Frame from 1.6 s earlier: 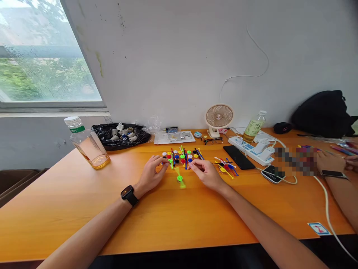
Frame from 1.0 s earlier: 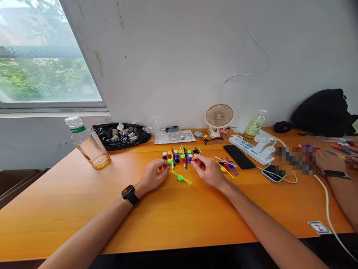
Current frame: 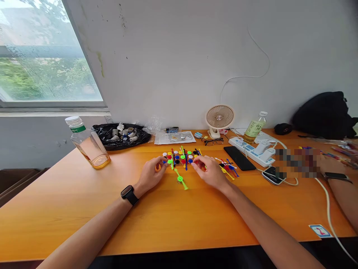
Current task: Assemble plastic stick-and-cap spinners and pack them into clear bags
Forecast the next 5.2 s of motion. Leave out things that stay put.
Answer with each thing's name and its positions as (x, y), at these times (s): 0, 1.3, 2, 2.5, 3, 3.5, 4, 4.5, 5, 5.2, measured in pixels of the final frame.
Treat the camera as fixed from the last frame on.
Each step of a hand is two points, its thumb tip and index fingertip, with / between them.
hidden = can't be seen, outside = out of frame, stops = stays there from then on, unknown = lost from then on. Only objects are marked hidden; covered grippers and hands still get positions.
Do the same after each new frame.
green plastic spinner: (180, 179) (180, 179) (180, 179) (180, 179) (172, 190) (172, 188) (181, 185) stops
black plastic spinner: hidden hidden hidden (183, 202) (178, 194) (180, 194) stops
yellow plastic spinner: (224, 171) (224, 171) (201, 188) (181, 202) (180, 200) (178, 199) (186, 198) stops
left hand: (166, 164)/(167, 163) (167, 166)/(169, 167) (169, 168)/(171, 169) (177, 174)/(173, 176) (172, 165)/(170, 167) (172, 161)/(169, 161) (149, 139)/(151, 133) (148, 132)/(151, 132) (148, 127)/(152, 125) (152, 129)/(151, 128)
right hand: (193, 164)/(194, 165) (195, 163)/(195, 163) (226, 178)/(219, 171) (187, 204)/(176, 190) (180, 197)/(174, 187) (179, 200)/(173, 186) (186, 188)/(180, 176) (189, 183)/(185, 182) (192, 176)/(188, 174) (193, 156)/(191, 149)

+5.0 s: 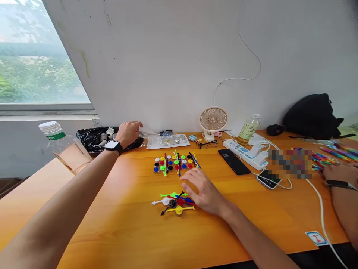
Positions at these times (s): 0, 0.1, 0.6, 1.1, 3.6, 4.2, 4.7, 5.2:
small clear plastic bag: (147, 132) (150, 134) (166, 138) (164, 141) (179, 147) (173, 150) (164, 149) (145, 150)
left hand: (138, 131)/(143, 128) (142, 133)/(141, 132) (156, 139)/(161, 143) (159, 144)/(159, 146) unknown
right hand: (184, 185)/(181, 182) (184, 163)/(182, 155) (171, 145)/(173, 146) (168, 142)/(167, 145) (195, 138)/(193, 138) (191, 141)/(188, 142) (184, 146)/(179, 149) (185, 201)/(181, 192)

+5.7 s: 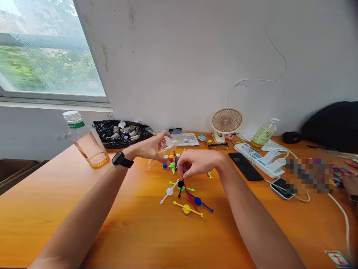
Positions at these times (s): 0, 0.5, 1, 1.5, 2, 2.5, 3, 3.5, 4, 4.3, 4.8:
black plastic spinner: (181, 184) (192, 131) (193, 130) (184, 145) (175, 147) (180, 141) (173, 132) (178, 133) (178, 135) (174, 144) (170, 147)
small clear plastic bag: (161, 151) (165, 150) (168, 146) (171, 144) (172, 144) (173, 133) (174, 121) (178, 122) (180, 125) (175, 135) (176, 138)
left hand: (169, 164)/(172, 141) (174, 169)/(173, 146) (179, 147)/(170, 146) (184, 153)/(177, 144) (182, 146)/(175, 141) (163, 148)/(160, 149) (157, 122)/(155, 126) (165, 135)/(166, 131) (171, 142)/(165, 111) (178, 154)/(177, 118) (169, 156)/(179, 144)
right hand: (186, 179)/(183, 180) (201, 128)/(199, 129) (201, 127)/(199, 129) (193, 138)/(186, 141) (184, 144)/(177, 133) (193, 133)/(188, 134) (190, 129)/(192, 132) (195, 130)/(195, 130) (189, 134)/(183, 130) (185, 143)/(177, 131) (189, 141)/(190, 142)

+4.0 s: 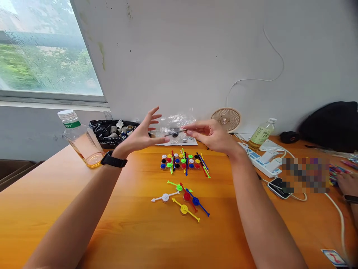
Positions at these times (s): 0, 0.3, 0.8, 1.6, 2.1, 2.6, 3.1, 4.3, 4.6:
black plastic spinner: (175, 134) (171, 143) (167, 147) (179, 144) (173, 135) (172, 141) (177, 162) (162, 146) (163, 148)
small clear plastic bag: (177, 125) (172, 135) (173, 138) (176, 141) (174, 138) (175, 138) (179, 152) (161, 137) (162, 138)
left hand: (168, 142)/(162, 110) (175, 154)/(174, 118) (166, 156)/(177, 144) (168, 158)/(177, 138) (179, 149)/(179, 139) (178, 154)/(177, 146) (173, 146)/(181, 136) (155, 122)/(153, 124) (156, 122)/(154, 124)
right hand: (186, 134)/(180, 130) (182, 143)/(174, 131) (187, 141)/(187, 142) (191, 133)/(190, 135) (183, 132)/(177, 139) (186, 129)/(182, 132) (190, 140)/(185, 143) (176, 148)/(175, 147) (175, 148)/(176, 148)

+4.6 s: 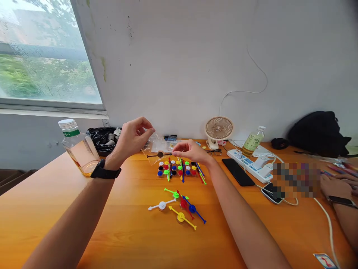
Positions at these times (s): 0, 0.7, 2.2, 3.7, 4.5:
black plastic spinner: (160, 155) (167, 158) (164, 142) (178, 175) (167, 171)
small clear plastic bag: (159, 145) (163, 147) (158, 138) (176, 165) (168, 162)
left hand: (154, 130)/(152, 131) (162, 134)/(159, 134) (148, 120)/(144, 121) (166, 152)/(167, 156) (165, 150)/(164, 152)
right hand: (172, 154)/(173, 154) (175, 157)/(172, 150) (162, 158)/(163, 159) (177, 152)/(172, 144) (178, 153)/(176, 152)

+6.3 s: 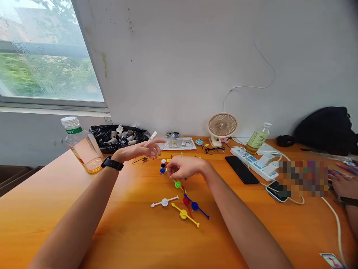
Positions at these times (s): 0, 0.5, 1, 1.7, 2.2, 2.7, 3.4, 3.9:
green plastic spinner: (178, 185) (190, 125) (170, 155) (164, 160) (155, 154) (156, 152) (156, 153) (157, 150)
black plastic spinner: (144, 159) (150, 165) (153, 162) (153, 166) (146, 159) (146, 158) (147, 160) (150, 159)
white plastic spinner: (164, 202) (164, 202) (164, 202) (164, 202) (164, 202) (167, 193) (157, 194) (190, 129)
small clear plastic bag: (151, 149) (158, 153) (162, 150) (164, 152) (152, 147) (153, 148) (154, 149) (157, 148)
left hand: (154, 156)/(166, 144) (160, 160)/(173, 150) (163, 159)/(177, 148) (164, 159)/(177, 148) (155, 149)/(166, 143) (156, 152)/(169, 142) (158, 155)/(170, 144) (165, 158)/(172, 142)
right hand: (174, 179)/(172, 179) (201, 118)/(202, 119) (179, 137)/(180, 141) (178, 144)/(184, 142) (180, 206)/(176, 199) (172, 176)/(170, 180) (159, 200)/(162, 197) (190, 125)/(195, 127)

